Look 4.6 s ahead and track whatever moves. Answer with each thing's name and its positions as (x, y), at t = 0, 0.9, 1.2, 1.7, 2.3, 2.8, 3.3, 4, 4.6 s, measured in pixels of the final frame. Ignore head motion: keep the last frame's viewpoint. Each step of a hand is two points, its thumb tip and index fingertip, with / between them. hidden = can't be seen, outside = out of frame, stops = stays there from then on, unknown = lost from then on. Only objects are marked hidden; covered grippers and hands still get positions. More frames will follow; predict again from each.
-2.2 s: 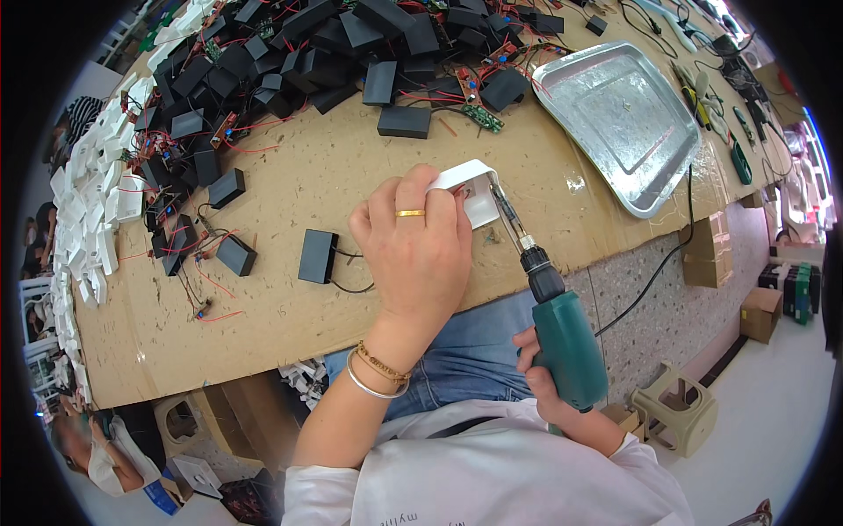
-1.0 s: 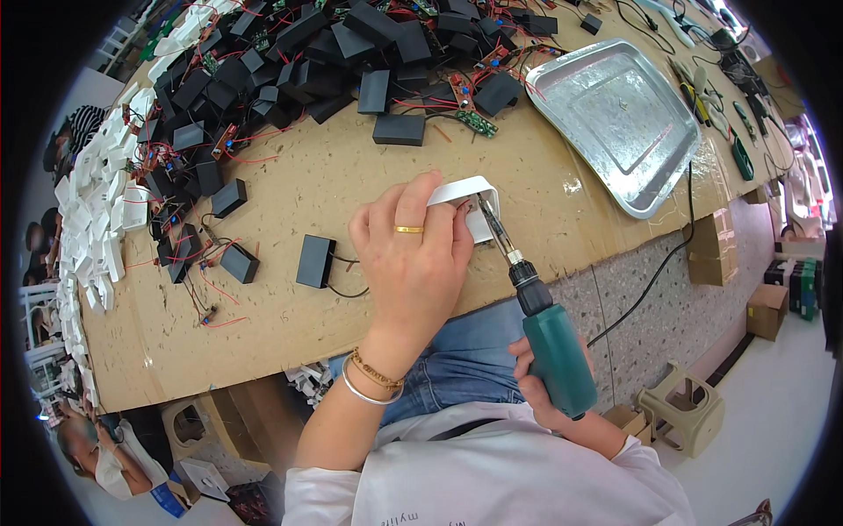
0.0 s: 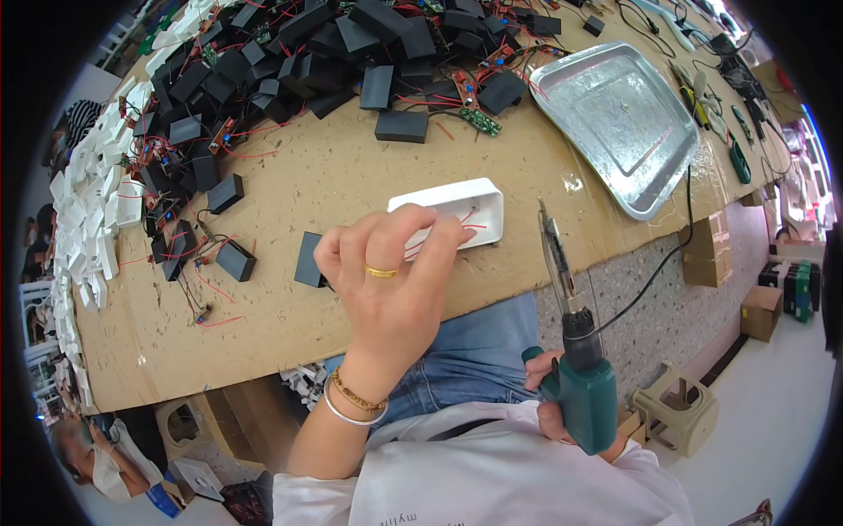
green soldering gun: (585, 375) (608, 238) (686, 265) (633, 317) (567, 367) (549, 341) stops
small black box with wires: (312, 260) (338, 262) (341, 264) (343, 264) (352, 259) stops
left hand: (454, 243)/(449, 232) (482, 308)/(481, 301) (472, 260)/(463, 251) (461, 226)/(447, 223) (463, 221)/(451, 218) (468, 225)/(458, 225) (459, 214)/(455, 222) (465, 216)/(457, 219) (459, 212)/(451, 217)
right hand: (518, 410)/(532, 373) (512, 307)/(531, 252) (602, 293)/(633, 240) (551, 341)/(585, 294) (516, 381)/(535, 357) (509, 367)/(537, 337) stops

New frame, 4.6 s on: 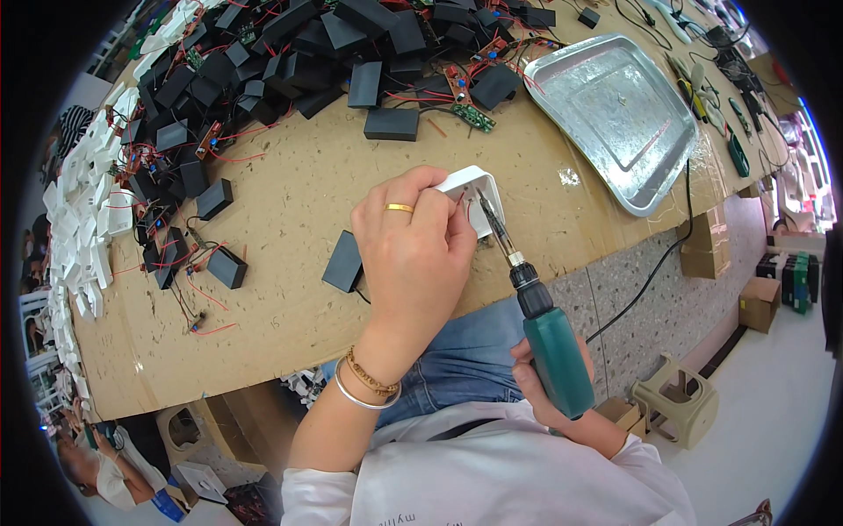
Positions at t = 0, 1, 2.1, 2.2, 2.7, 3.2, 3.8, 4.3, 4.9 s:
green soldering gun: (551, 339) (550, 331) (573, 317) (573, 317) (578, 315) (630, 353) (622, 342) (612, 342) (568, 316)
right hand: (509, 368)/(536, 337) (509, 363)/(534, 331) (527, 363)/(539, 338) (529, 363)/(538, 337) (541, 366)/(540, 324) (572, 402)/(579, 339) (574, 383)/(563, 357) (564, 379)/(557, 358) (526, 366)/(538, 337)

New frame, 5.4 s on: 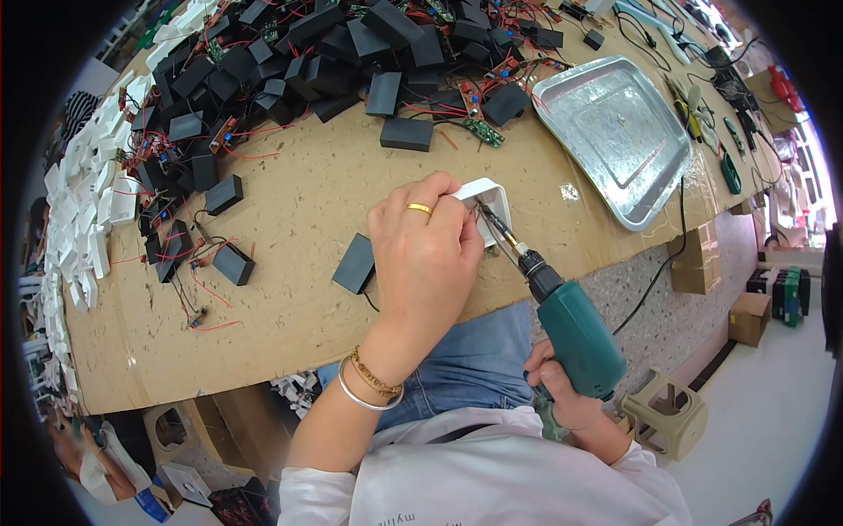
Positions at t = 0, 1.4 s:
green soldering gun: (572, 321) (627, 339)
right hand: (540, 369)/(532, 349) (580, 380)/(585, 324)

